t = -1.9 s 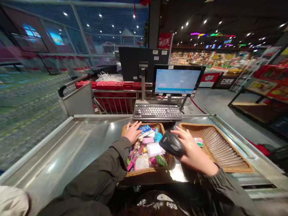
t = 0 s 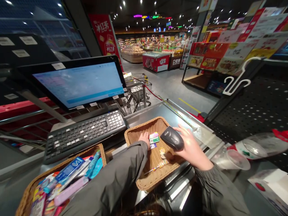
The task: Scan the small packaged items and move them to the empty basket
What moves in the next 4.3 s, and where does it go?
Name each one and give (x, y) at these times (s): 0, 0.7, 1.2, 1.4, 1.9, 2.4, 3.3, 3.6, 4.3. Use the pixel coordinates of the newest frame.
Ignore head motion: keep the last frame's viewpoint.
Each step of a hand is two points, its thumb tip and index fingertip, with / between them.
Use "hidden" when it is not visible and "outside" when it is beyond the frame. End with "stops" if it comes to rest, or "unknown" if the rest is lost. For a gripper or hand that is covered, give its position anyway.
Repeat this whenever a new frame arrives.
black handheld barcode scanner: (172, 139) (171, 139) (167, 144) (154, 155) (102, 196) outside outside outside outside
long green pack with barcode: (155, 140) (156, 143) (148, 135) (125, 141) (70, 177) (41, 202) (29, 211) outside outside
left hand: (150, 144)/(150, 138) (154, 143)/(152, 139) (142, 139)/(143, 133) (112, 150)/(114, 143) (44, 201)/(45, 190) outside outside outside outside
right hand: (174, 147)/(170, 136) (172, 147)/(169, 134) (169, 153)/(164, 141) (157, 164)/(151, 151) (109, 203)/(98, 188) outside outside outside outside

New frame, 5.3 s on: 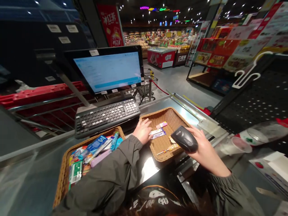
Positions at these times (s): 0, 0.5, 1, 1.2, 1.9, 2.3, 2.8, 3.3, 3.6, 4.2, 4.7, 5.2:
black handheld barcode scanner: (184, 139) (188, 131) (186, 129) (187, 130) (189, 130) (188, 129) (187, 130) (162, 142) (140, 155) (120, 174) (121, 173) (128, 165)
long white and purple pack: (156, 132) (156, 132) (160, 131) (161, 130) (161, 131) (169, 131) (166, 113) (133, 126) (111, 139) (90, 154) (88, 157) (88, 152)
left hand: (152, 135)/(152, 132) (157, 134)/(157, 131) (160, 135)/(159, 132) (158, 135)/(158, 132) (160, 134)/(159, 131) (165, 124)/(166, 125) (154, 114)/(153, 118) (116, 132)/(118, 137) (88, 150)/(93, 154) (59, 170)/(68, 172) (59, 173)/(67, 175) (70, 163)/(76, 165)
right hand: (186, 148)/(181, 136) (188, 137)/(185, 127) (186, 136)/(184, 126) (186, 136)/(184, 126) (188, 136)/(186, 125) (188, 135)/(186, 125) (186, 136)/(184, 124) (166, 147)/(159, 136) (146, 160)/(137, 150) (125, 179)/(116, 168) (126, 180)/(116, 165) (135, 172)/(125, 161)

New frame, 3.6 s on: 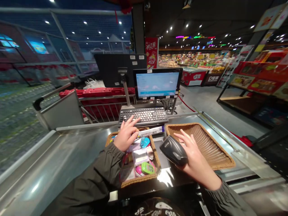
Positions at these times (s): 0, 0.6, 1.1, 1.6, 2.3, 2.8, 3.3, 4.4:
black handheld barcode scanner: (173, 151) (156, 159) (157, 158) (162, 156) (160, 155) (160, 154) (204, 152) (239, 154)
long white and purple pack: (150, 131) (135, 138) (131, 140) (126, 138) (115, 147) (110, 149) stops
left hand: (137, 132)/(137, 138) (118, 140)/(120, 144) (116, 142)/(118, 147) (116, 141)/(118, 145) (110, 152)/(111, 158) (110, 154)/(110, 155) (160, 146)/(159, 143) (199, 162)/(201, 155)
right hand: (178, 157)/(171, 145) (160, 165)/(153, 153) (161, 166)/(154, 151) (167, 164)/(159, 152) (164, 162)/(157, 151) (164, 161)/(158, 150) (205, 161)/(202, 148) (239, 160)/(236, 150)

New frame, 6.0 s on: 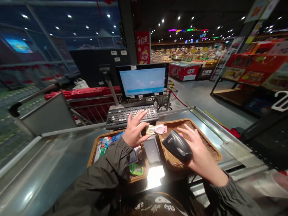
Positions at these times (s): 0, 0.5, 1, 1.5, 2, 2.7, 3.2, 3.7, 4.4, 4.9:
black handheld barcode scanner: (177, 146) (147, 162) (139, 167) (138, 170) (138, 171) (135, 170) (134, 170) (172, 150) (226, 150) (220, 147)
pink and cream packaged item: (157, 130) (118, 145) (112, 150) (110, 154) (108, 156) (106, 175) (109, 180) hidden hidden hidden
left hand: (150, 134)/(148, 127) (120, 147)/(119, 141) (114, 153)/(113, 145) (111, 156)/(111, 148) (110, 159)/(109, 151) (104, 180)/(103, 172) (101, 186)/(105, 174) (118, 166)/(124, 156) (187, 150)/(183, 147) (191, 153)/(187, 150)
right hand: (182, 151)/(174, 139) (151, 166)/(145, 156) (144, 172)/(136, 159) (142, 176)/(134, 162) (144, 176)/(135, 164) (140, 175)/(132, 164) (140, 174)/(130, 162) (174, 160)/(169, 146) (227, 158)/(224, 149) (221, 154)/(218, 143)

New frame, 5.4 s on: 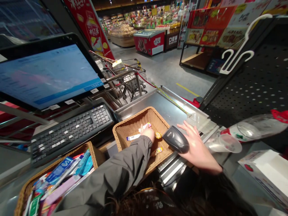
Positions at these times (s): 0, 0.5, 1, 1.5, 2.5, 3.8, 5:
black handheld barcode scanner: (176, 139) (163, 147) (112, 181) outside outside outside (175, 144)
round orange lollipop: (158, 136) (137, 129) (74, 167) (27, 213) outside outside hidden
left hand: (156, 134)/(155, 129) (131, 134)/(131, 135) (67, 175)/(71, 177) outside outside outside (145, 135)/(147, 134)
right hand: (176, 147)/(174, 135) (165, 154)/(161, 142) (120, 183)/(106, 174) outside/(59, 215) outside outside/(68, 215) (176, 152)/(173, 141)

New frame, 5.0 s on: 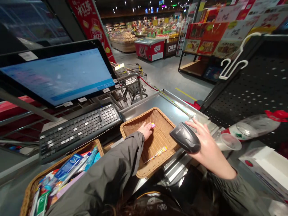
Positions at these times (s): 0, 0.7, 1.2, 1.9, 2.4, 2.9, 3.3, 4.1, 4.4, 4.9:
black handheld barcode scanner: (185, 137) (182, 135) (183, 136) (115, 185) outside outside outside (84, 202) (92, 197) (136, 159)
yellow and white candy on a stick: (161, 151) (162, 152) (162, 135) (99, 149) (65, 179) (56, 186) (49, 194) (66, 194) (84, 195) outside
left hand: (150, 134)/(152, 134) (160, 148)/(161, 146) (157, 129)/(157, 132) (36, 203)/(41, 205) outside outside outside outside (62, 214)/(68, 213) outside/(69, 213)
right hand: (186, 145)/(183, 135) (182, 143)/(180, 130) (183, 143)/(181, 131) (122, 187)/(108, 176) outside outside outside (93, 211)/(79, 199) (100, 206)/(90, 192) (141, 169)/(134, 155)

